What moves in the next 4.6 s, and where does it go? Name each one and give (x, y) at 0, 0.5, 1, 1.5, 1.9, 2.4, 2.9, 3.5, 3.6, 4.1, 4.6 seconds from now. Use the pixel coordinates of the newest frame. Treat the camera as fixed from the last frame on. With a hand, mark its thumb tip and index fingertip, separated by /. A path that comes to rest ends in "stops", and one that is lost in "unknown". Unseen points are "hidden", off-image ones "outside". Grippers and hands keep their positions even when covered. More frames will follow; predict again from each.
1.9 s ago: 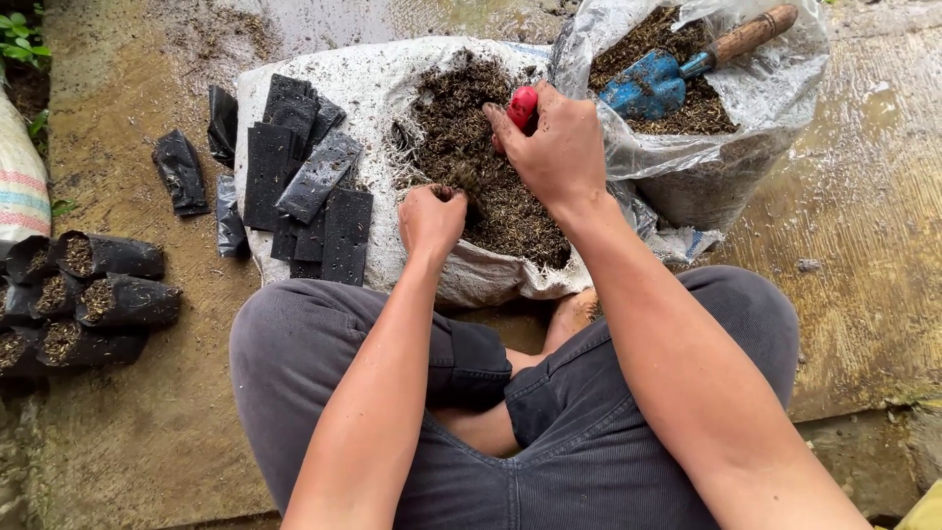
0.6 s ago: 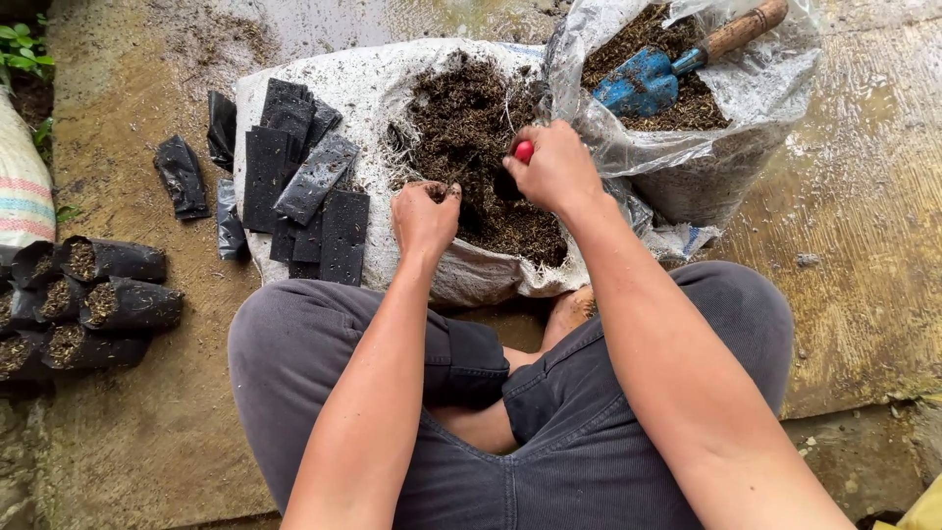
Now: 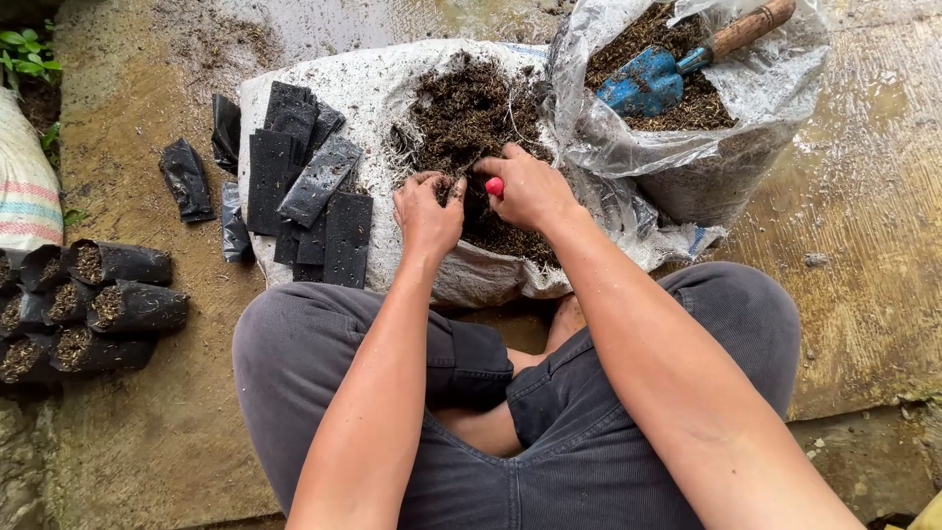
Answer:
red-handled trowel: (486, 199) (480, 192) (480, 192) (531, 118) (522, 138) (509, 151) (494, 187) (510, 157) (514, 153) (523, 161) (529, 182)
left hand: (462, 183)/(455, 192) (452, 185)/(449, 191) (462, 210)/(445, 214) (463, 196)/(444, 220) (458, 213)/(448, 216) (464, 209)/(450, 214) (460, 212)/(448, 215) (454, 201)/(443, 218) (451, 200)/(442, 213) (448, 203)/(439, 198) (446, 194)/(444, 201)
right hand: (495, 192)/(475, 171) (499, 194)/(485, 177) (500, 198)/(486, 196) (528, 112)/(537, 108) (533, 164)/(533, 152) (528, 179)/(526, 171) (501, 188)/(501, 200) (539, 164)/(537, 176) (544, 159)/(541, 169) (563, 152)/(559, 168) (560, 167)/(564, 184)

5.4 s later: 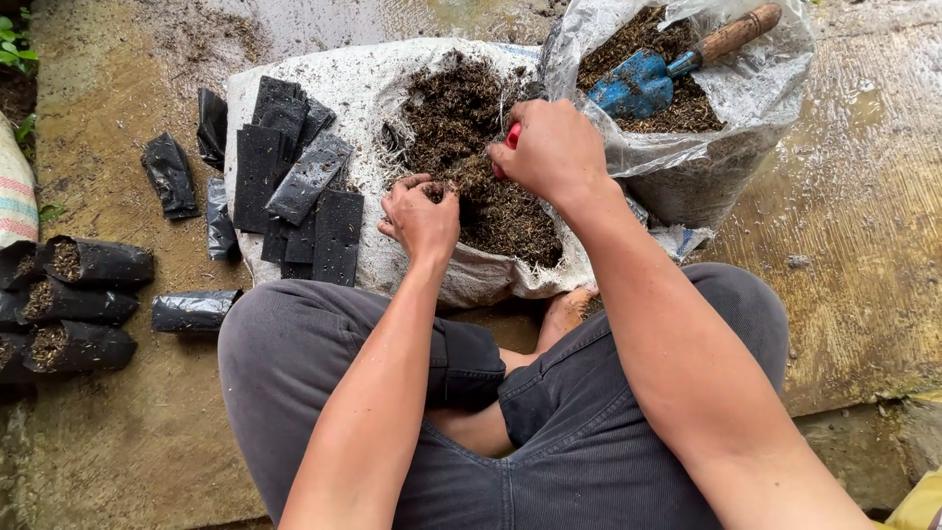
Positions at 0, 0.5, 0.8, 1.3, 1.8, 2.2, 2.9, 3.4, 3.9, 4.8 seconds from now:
red-handled trowel: (496, 165) (487, 142) (511, 143) (464, 165) (473, 165) (476, 157) (508, 128) (529, 174) (518, 196) (488, 175)
small black plastic seedling bag: (434, 193) (430, 193) (426, 190) (427, 192) (431, 190) (425, 184) (419, 189) (413, 189) (424, 192) (431, 195)
left hand: (448, 199)/(447, 199) (447, 193)/(440, 206) (445, 194)/(438, 205) (441, 200)/(437, 196) (446, 203)/(441, 201) (444, 188)/(440, 190) (442, 190)/(428, 203) (436, 192)/(426, 197) (442, 200)/(435, 202) (452, 199)/(443, 206)
right hand: (492, 144)/(512, 152) (479, 129)/(505, 139) (502, 111)/(533, 122) (457, 153)/(478, 167) (468, 148)/(487, 153) (465, 128)/(489, 142) (525, 86)/(526, 125) (539, 157)/(560, 162) (526, 202)/(544, 214) (498, 185)/(497, 181)

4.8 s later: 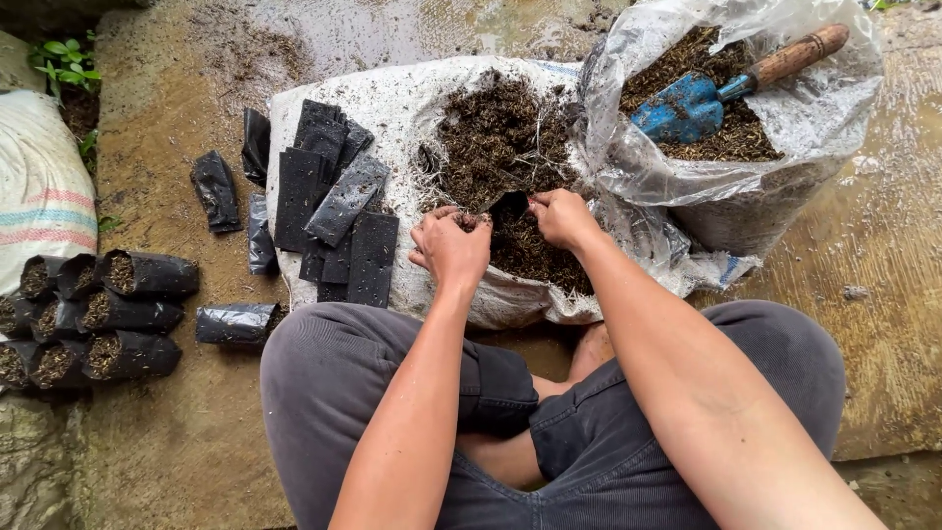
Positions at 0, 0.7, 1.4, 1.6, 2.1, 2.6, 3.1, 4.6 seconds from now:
red-handled trowel: (523, 197) (516, 192) (565, 180) (565, 190) (560, 202) (503, 196) (533, 182) (555, 164)
right hand: (532, 208)/(531, 203) (537, 194)/(536, 198) (602, 176)/(606, 185) (606, 178)/(608, 187) (578, 195)/(584, 205) (497, 195)/(519, 205) (522, 153)/(549, 186) (568, 118)/(571, 158)

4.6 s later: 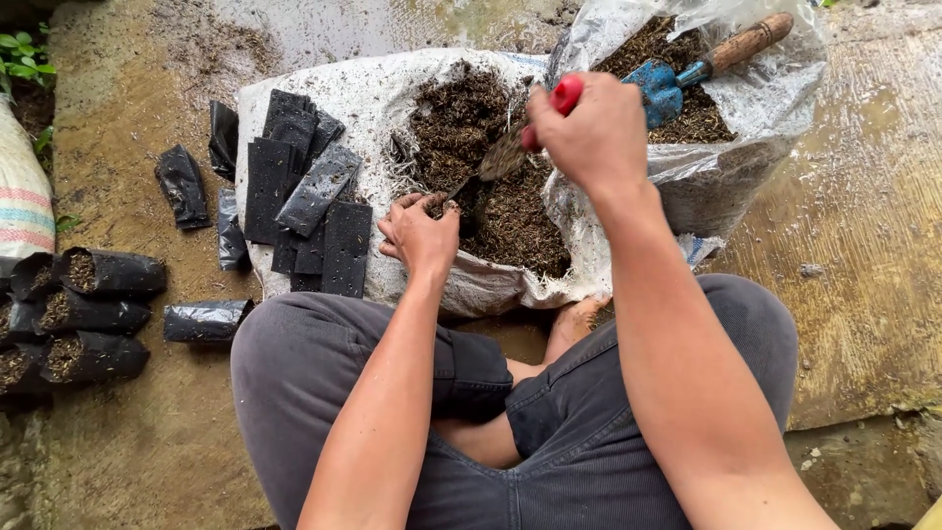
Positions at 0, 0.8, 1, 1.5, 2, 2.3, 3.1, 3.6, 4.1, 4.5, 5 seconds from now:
red-handled trowel: (523, 140) (508, 125) (504, 140) (489, 174) (487, 180) (486, 184) (492, 178) (516, 158) (533, 179) (534, 178) (503, 174)
left hand: (455, 210)/(441, 203) (454, 215)/(445, 221) (454, 217)/(445, 222) (454, 219)/(445, 220) (449, 221)/(442, 226) (455, 221)/(447, 225) (453, 221)/(444, 222) (454, 208)/(444, 218) (455, 206)/(444, 210) (447, 199)/(438, 201) (459, 209)/(452, 206)
right hand: (534, 95)/(537, 134) (521, 139)/(525, 125) (516, 165)/(515, 146) (510, 180)/(506, 174) (507, 172)/(500, 171) (498, 190)/(494, 184) (528, 173)/(522, 176) (556, 147)/(554, 155) (565, 156)/(565, 168) (566, 158)/(567, 172) (510, 169)/(516, 170)

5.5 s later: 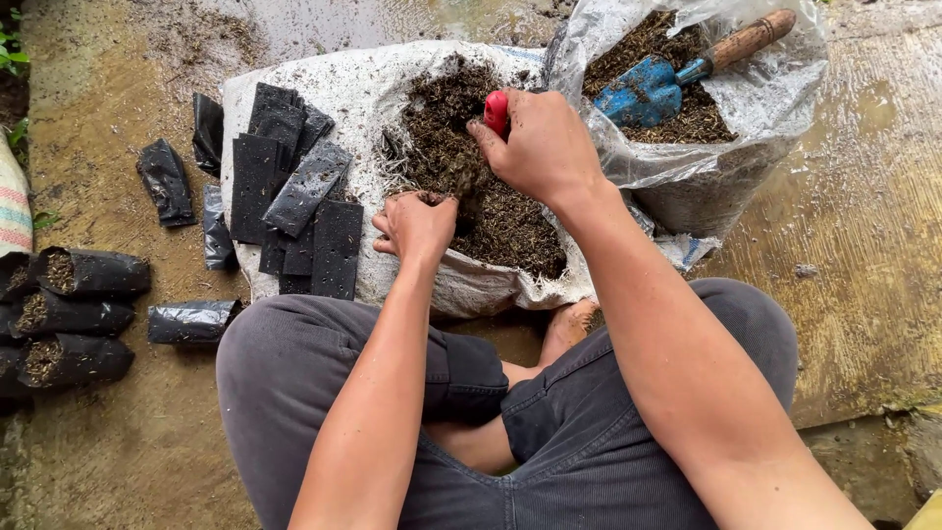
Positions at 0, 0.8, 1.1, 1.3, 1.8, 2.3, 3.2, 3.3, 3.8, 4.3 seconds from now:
red-handled trowel: (481, 141) (481, 151) (489, 150) (500, 138) (500, 125) (475, 160) (470, 156) (471, 157) (499, 150) (521, 117)
small black plastic seedling bag: (431, 199) (430, 200) (429, 201) (430, 201) (430, 200) (432, 203) (436, 194) (442, 195) (451, 188) (428, 193)
left hand: (457, 195)/(430, 204) (454, 204)/(435, 199) (450, 210)/(441, 210) (453, 199)/(427, 204) (453, 204)/(432, 210) (450, 214)/(443, 213) (454, 207)/(438, 200) (456, 210)/(441, 201) (466, 189)/(462, 194) (446, 204)/(436, 194)
right hand: (472, 126)/(500, 145) (467, 131)/(486, 148) (477, 133)/(492, 162) (487, 107)/(505, 143) (495, 76)/(523, 110) (461, 139)/(472, 165) (459, 130)/(477, 163) (461, 137)/(485, 168) (485, 123)/(508, 155) (530, 90)/(528, 112)

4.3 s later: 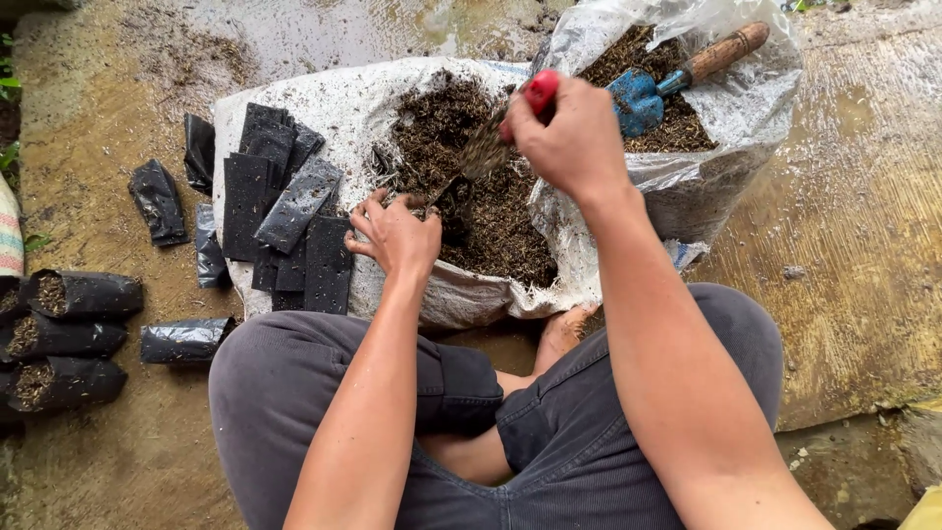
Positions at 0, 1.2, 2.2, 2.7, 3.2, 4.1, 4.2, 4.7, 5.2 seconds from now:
red-handled trowel: (503, 132) (465, 192) (505, 170) (515, 188) (489, 192) (487, 161) (478, 164) (473, 164) (468, 167)
right hand: (511, 106)/(511, 128) (480, 205)/(484, 198) (540, 170)/(543, 176) (553, 175)/(558, 180) (498, 177)/(514, 182) (478, 142)/(511, 147) (463, 158)/(486, 158) (477, 137)/(490, 154) (467, 148)/(478, 162)

